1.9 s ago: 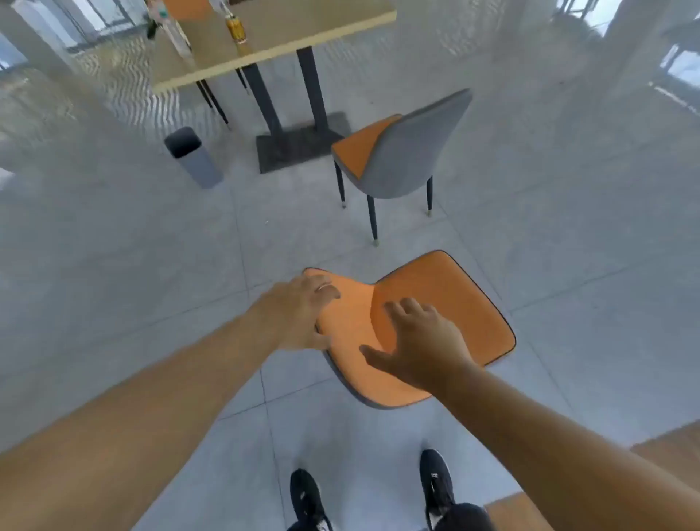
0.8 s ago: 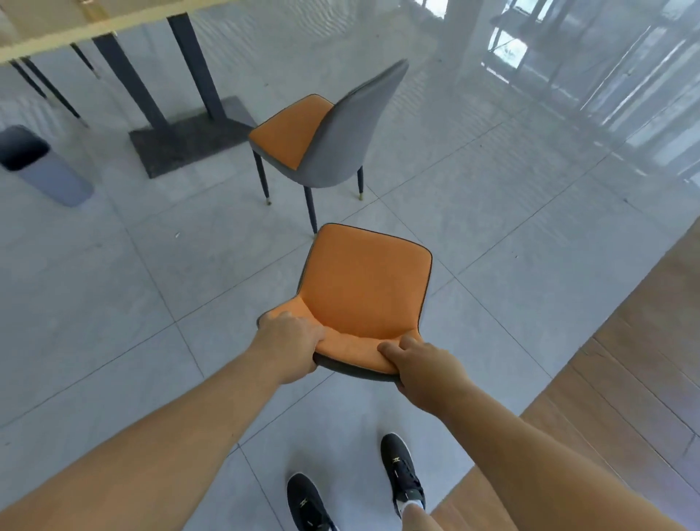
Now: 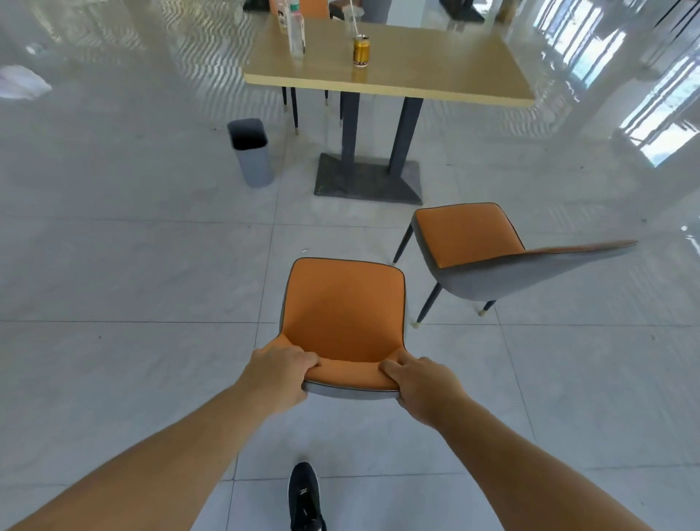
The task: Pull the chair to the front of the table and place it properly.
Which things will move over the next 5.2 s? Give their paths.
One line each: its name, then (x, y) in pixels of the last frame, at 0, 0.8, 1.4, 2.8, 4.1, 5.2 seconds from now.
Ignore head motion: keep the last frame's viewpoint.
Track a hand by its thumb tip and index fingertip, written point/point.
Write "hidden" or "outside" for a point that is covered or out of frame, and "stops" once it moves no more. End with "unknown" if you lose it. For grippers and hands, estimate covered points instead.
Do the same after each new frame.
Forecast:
orange chair with gray back: (343, 326) (333, 198) (331, 151) stops
orange chair with gray back: (487, 257) (487, 257) (487, 257) (487, 257) (477, 252) (433, 173)
left hand: (308, 385)/(320, 363) (304, 202)/(313, 193) (307, 137)/(314, 130) (515, 171)/(507, 148) (545, 250)/(545, 236) (454, 131)/(458, 125)
right hand: (393, 383)/(382, 368) (366, 204)/(360, 199) (357, 141)/(355, 138) (548, 175)/(572, 145) (595, 244)/(576, 238) (493, 131)/(486, 131)

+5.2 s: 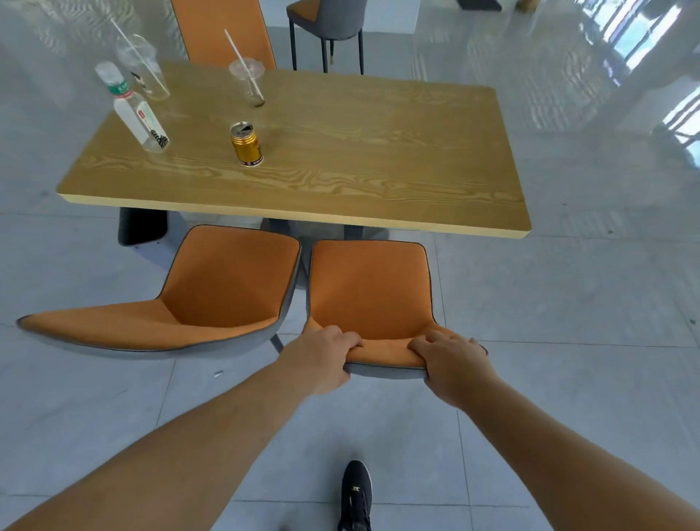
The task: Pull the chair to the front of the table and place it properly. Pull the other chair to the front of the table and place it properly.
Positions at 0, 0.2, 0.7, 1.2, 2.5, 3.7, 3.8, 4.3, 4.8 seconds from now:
orange chair with gray back: (374, 312) (376, 324) (386, 326) (376, 326) hidden hidden hidden hidden hidden
left hand: (348, 368)/(362, 342) (332, 386)/(350, 355) (134, 379)/(142, 346) (181, 381)/(173, 368) outside outside outside outside outside
right hand: (425, 366)/(414, 355) (420, 388)/(412, 365) (335, 378)/(340, 368) (311, 383)/(318, 380) outside outside outside outside outside

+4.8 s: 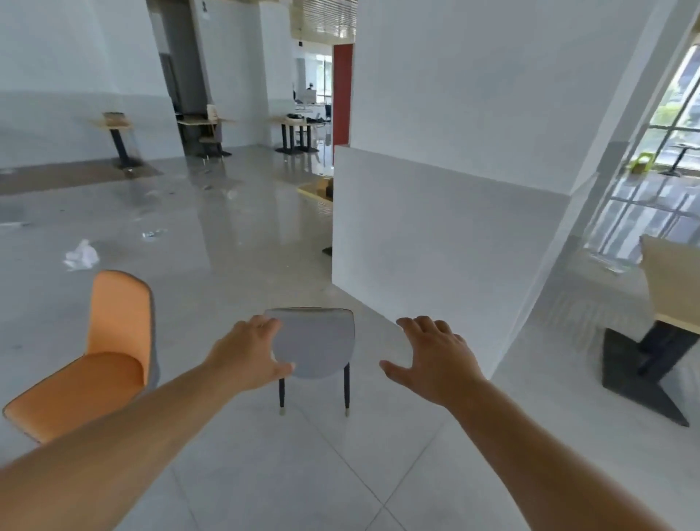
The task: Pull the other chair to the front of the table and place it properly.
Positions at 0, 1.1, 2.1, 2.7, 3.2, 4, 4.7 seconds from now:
orange chair with gray back: (313, 343) (311, 336) (197, 514) outside outside outside outside
orange chair with gray back: (98, 361) (98, 361) (98, 361) (98, 361) (98, 361) (98, 361) (103, 340)
left hand: (296, 365)/(278, 322) (285, 322)/(285, 316) (260, 457)/(253, 466) outside outside (82, 342)/(47, 340) (144, 285)/(131, 292)
right hand: (381, 361)/(400, 321) (321, 322)/(317, 315) (251, 413)/(236, 425) (123, 482)/(105, 498) (55, 507)/(34, 522) (100, 318)/(72, 319) (120, 274)/(111, 285)

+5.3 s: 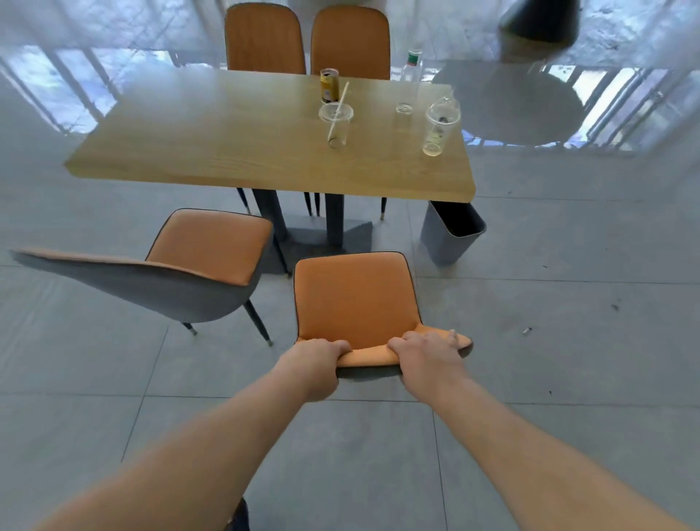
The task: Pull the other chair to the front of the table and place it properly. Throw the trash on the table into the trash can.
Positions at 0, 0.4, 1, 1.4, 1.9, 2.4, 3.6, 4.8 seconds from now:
orange chair with gray back: (180, 274) (180, 274) (184, 265) (185, 260) stops
orange chair with gray back: (366, 317) (330, 276) (329, 267) (317, 266) (319, 265) (327, 277) stops
left hand: (328, 368)/(350, 360) (267, 287)/(291, 284) (134, 272)/(134, 262) (146, 271)/(142, 267) (150, 285)/(140, 276) (238, 209)/(232, 170) outside outside
right hand: (410, 363)/(396, 359) (340, 293)/(326, 291) (271, 288)/(281, 275) (254, 290)/(254, 285) (269, 298)/(271, 289) (275, 222)/(307, 182) outside outside

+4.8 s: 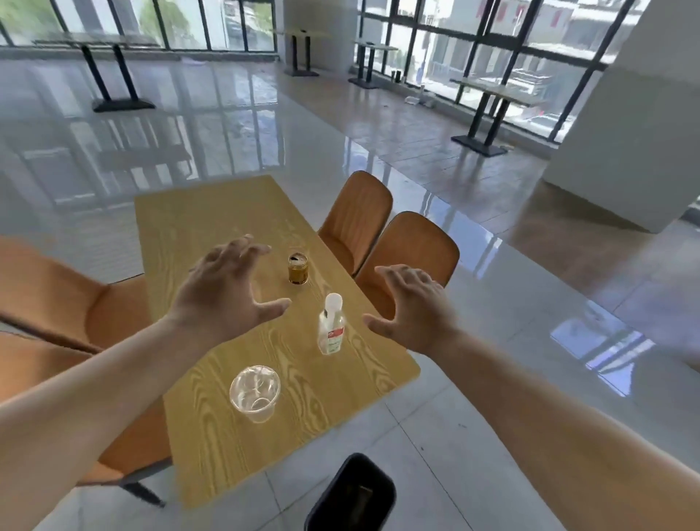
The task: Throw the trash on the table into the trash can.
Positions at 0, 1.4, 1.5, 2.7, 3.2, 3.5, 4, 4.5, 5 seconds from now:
clear plastic bottle with white cap: (331, 327) (355, 409) (366, 426) outside stops
gold drink can: (297, 268) (297, 268) (297, 268) (297, 268) (297, 268) (297, 268) (293, 273) (321, 322) (389, 414)
clear plastic cup with straw: (256, 393) (315, 451) (325, 464) hidden hidden hidden hidden hidden hidden
clear plastic cup with straw: (221, 299) (221, 299) (221, 299) (221, 299) (221, 299) (221, 299) (223, 296) (256, 349) (327, 451)
left hand: (290, 304)/(264, 247) (345, 476)/(313, 424) (358, 490)/(319, 438) (396, 481)/(343, 432) (286, 347)/(236, 311) (222, 304)/(179, 276) (235, 306)/(211, 279) (271, 364)/(243, 334) (364, 474)/(309, 439)
right hand: (363, 317)/(381, 269) (365, 409)/(352, 386) (380, 431)/(364, 406) (419, 432)/(399, 394) (340, 315)/(336, 280) (291, 270)/(297, 242) (285, 275)/(285, 250) (323, 326)/(310, 296) (400, 426)/(371, 386)

